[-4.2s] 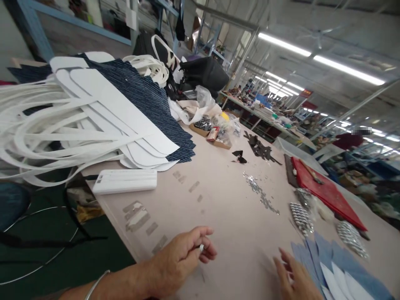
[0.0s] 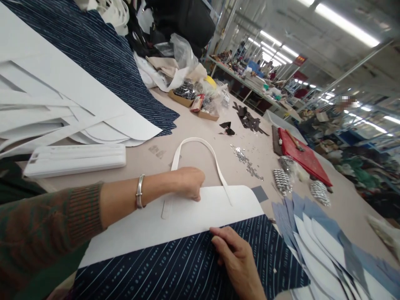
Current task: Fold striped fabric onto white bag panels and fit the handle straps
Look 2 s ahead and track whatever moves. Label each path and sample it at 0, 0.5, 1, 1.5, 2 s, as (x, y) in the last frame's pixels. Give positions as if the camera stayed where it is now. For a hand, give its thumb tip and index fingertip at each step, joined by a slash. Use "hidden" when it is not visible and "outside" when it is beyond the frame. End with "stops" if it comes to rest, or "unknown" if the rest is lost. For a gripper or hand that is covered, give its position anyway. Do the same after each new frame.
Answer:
left hand: (198, 201)/(198, 192) (209, 213)/(210, 213) stops

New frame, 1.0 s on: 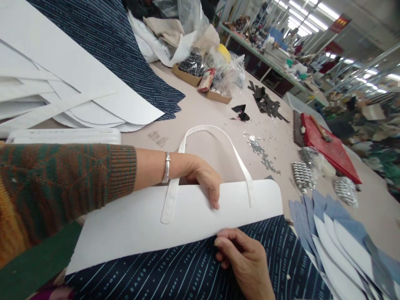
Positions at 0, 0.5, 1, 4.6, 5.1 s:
right hand: (217, 238)/(215, 243) (217, 238)/(214, 236) (216, 236)/(214, 235) (266, 166)/(268, 168) (285, 178)/(283, 184)

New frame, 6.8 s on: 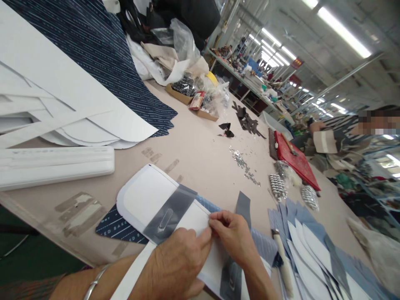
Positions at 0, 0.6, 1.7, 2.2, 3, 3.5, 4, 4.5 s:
white-handled metal hand tool: (283, 261) (288, 253) (345, 293) (243, 233) (230, 222) (229, 223) (230, 222) (196, 197)
white and navy striped bag panel with handle: (191, 238) (192, 238) (196, 228) (194, 230) (190, 229) (190, 228) (190, 230) (190, 233)
left hand: (205, 282)/(212, 242) (203, 274)/(212, 225) (197, 244)/(208, 223) (206, 260)/(213, 226) (207, 257)/(212, 228) (208, 256)/(213, 227) unknown
right hand: (212, 220)/(208, 220) (278, 250)/(279, 243) outside (279, 221)/(269, 239) (267, 210)/(256, 226) (265, 212)/(256, 229) (218, 209)/(220, 232) (191, 178)/(200, 200)

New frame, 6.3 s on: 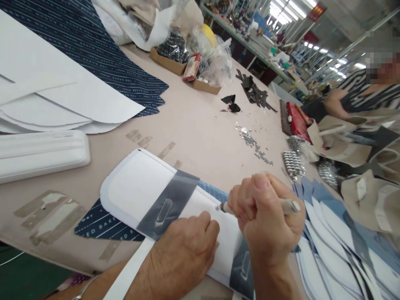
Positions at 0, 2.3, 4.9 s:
white and navy striped bag panel with handle: (194, 227) outside hidden
white and navy striped bag panel with handle: (69, 50) (69, 50) (242, 216)
left hand: (211, 240)/(211, 245) outside/(237, 274) (80, 115)/(130, 130)
right hand: (267, 175)/(267, 217) outside unknown

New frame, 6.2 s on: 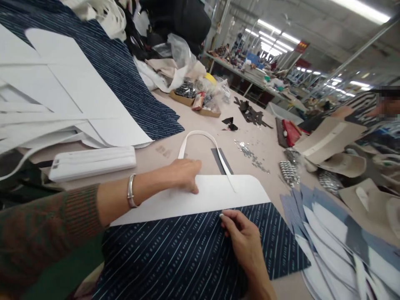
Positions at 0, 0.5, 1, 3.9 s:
small silver metal badge: (221, 216) (214, 214) (212, 214) hidden
left hand: (197, 194)/(198, 175) (212, 195)/(211, 194) (213, 194)/(213, 201) unknown
right hand: (222, 214)/(220, 215) (216, 214)/(213, 215) (216, 213)/(211, 215) (252, 165)/(255, 164)

